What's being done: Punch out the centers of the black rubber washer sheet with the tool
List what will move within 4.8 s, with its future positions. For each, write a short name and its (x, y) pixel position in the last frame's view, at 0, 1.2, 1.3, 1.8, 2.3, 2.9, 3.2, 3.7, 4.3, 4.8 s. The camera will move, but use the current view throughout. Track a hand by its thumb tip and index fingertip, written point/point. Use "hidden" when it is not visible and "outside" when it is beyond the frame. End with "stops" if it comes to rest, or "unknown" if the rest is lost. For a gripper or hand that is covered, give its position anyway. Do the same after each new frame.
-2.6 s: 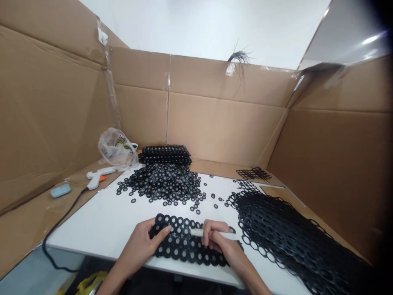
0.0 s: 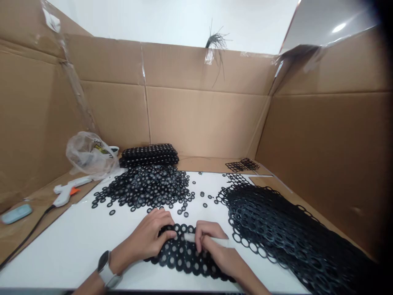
white pen-shaped tool: (208, 241) (212, 250) (211, 250) (219, 250) (215, 257) (229, 252) (229, 252) (220, 257) (221, 259) (239, 264)
left hand: (175, 228)/(171, 234) (178, 239)/(179, 233) (179, 238)/(178, 235) (183, 238)/(178, 239) (183, 239)/(178, 239) (183, 239)/(179, 237) (181, 238)/(177, 237) (179, 240)/(178, 240) (199, 252)/(197, 231) (203, 248)/(194, 236)
right hand: (202, 238)/(200, 253) (206, 250)/(205, 262) (206, 251)/(204, 262) (211, 247)/(212, 261) (207, 252)/(203, 266) (222, 248)/(224, 261) (221, 250)/(222, 262) (212, 250)/(206, 265) (211, 251)/(204, 264) (228, 254)/(227, 268)

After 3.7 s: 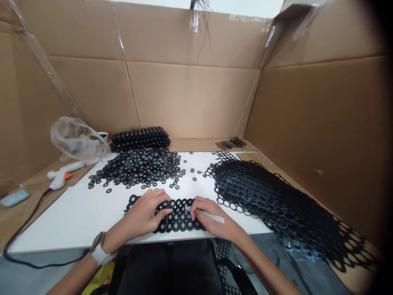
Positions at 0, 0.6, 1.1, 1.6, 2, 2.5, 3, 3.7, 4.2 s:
white pen-shaped tool: (204, 215) (204, 216) (219, 218) (212, 221) (206, 226) (219, 218) (220, 217) (220, 223) (224, 226)
left hand: (170, 207)/(169, 207) (188, 214)/(186, 200) (191, 211)/(184, 204) (189, 208)/(183, 207) (188, 206)/(182, 206) (189, 204)/(190, 198) (195, 207)/(192, 200) (195, 206)/(191, 203) (194, 204)/(193, 202)
right hand: (198, 211)/(192, 221) (197, 212)/(190, 221) (211, 212)/(209, 221) (202, 214)/(201, 221) (197, 217)/(195, 219) (210, 208)/(209, 217) (211, 209)/(210, 218) (209, 211)/(210, 222) (211, 211)/(211, 223)

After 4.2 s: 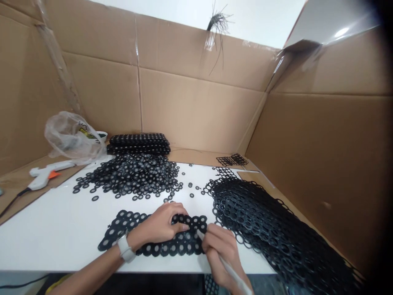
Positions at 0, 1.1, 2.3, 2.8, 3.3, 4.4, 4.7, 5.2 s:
black rubber washer sheet: (156, 233) (157, 234) (157, 233) (157, 235) (156, 234) (157, 235) (160, 235) (165, 236)
white pen-shaped tool: (223, 262) (227, 258) (228, 247) (232, 253) (233, 255) (239, 244) (226, 237) (226, 242)
left hand: (190, 226)/(188, 224) (197, 230)/(192, 225) (198, 235)/(198, 223) (201, 231)/(197, 225) (204, 232)/(199, 229) (206, 231)/(197, 230) (203, 234)/(202, 224) (174, 205)/(177, 213)
right hand: (209, 240)/(208, 256) (215, 241)/(213, 253) (222, 233)/(217, 247) (220, 235)/(218, 254) (224, 239)/(224, 258) (233, 225)/(220, 234) (210, 223)/(213, 230) (208, 228)/(215, 236)

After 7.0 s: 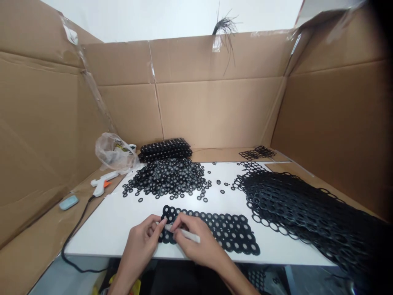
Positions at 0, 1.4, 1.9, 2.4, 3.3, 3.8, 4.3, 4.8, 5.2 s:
black rubber washer sheet: (207, 229) (203, 229) (203, 230) (201, 231) (194, 231) (193, 231) (195, 232) stops
white pen-shaped tool: (182, 233) (199, 227) (210, 225) (212, 225) (218, 226) (213, 232) (214, 234) (218, 236) (229, 240)
left hand: (166, 222)/(164, 227) (163, 221)/(160, 229) (163, 220)/(159, 228) (160, 222)/(157, 229) (154, 222)/(151, 224) (153, 222)/(151, 224) (160, 221)/(155, 213) (192, 245)/(194, 215) (194, 240)/(187, 229)
right hand: (179, 233)/(174, 234) (192, 228)/(189, 229) (206, 225)/(203, 226) (206, 223)/(203, 225) (214, 223)/(214, 226) (205, 231)/(199, 236) (207, 233)/(200, 233) (209, 236)/(201, 237) (219, 232)/(212, 235)

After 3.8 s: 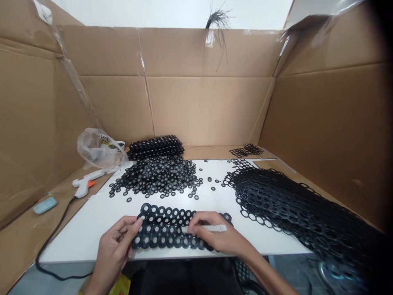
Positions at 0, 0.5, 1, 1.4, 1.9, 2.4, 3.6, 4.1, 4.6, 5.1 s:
black rubber washer sheet: (184, 229) (185, 230) (185, 230) (186, 231) (187, 231) (186, 232) (184, 237) (188, 238) (185, 238) (181, 229)
white pen-shaped tool: (204, 229) (205, 230) (208, 233) (218, 235) (218, 236) (226, 237) (229, 241) (238, 238) (237, 241) (231, 243)
left hand: (142, 222)/(140, 224) (150, 220)/(145, 212) (183, 243)/(185, 213) (184, 238)/(178, 227) (188, 236)/(180, 227) (188, 237)/(181, 228) (184, 236)/(181, 217) (187, 240)/(182, 229) (181, 241)/(180, 220) (182, 231)/(179, 219)
right hand: (195, 228)/(189, 234) (197, 231)/(191, 231) (200, 233)/(191, 234) (210, 229)/(203, 232) (208, 231)/(202, 236) (217, 230)/(213, 237) (223, 237)/(217, 242) (225, 229)/(226, 241) (225, 233)/(221, 241) (220, 236)/(212, 243)

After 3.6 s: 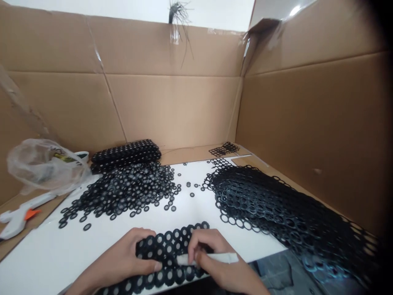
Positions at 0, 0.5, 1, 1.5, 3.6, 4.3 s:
black rubber washer sheet: (158, 261) (162, 263) (159, 263) (153, 254) (154, 247) (154, 246)
white pen-shaped tool: (206, 259) (216, 254) (215, 257) (207, 263) (198, 257) (214, 255)
left hand: (157, 262)/(156, 234) (160, 265)/(156, 251) (154, 268)/(154, 239) (153, 256)/(152, 240) (174, 249)/(162, 245) (170, 247)/(169, 242)
right hand: (200, 255)/(192, 265) (202, 245)/(202, 260) (202, 249)/(198, 262) (195, 256)/(186, 269) (202, 250)/(188, 259) (208, 245)/(202, 256)

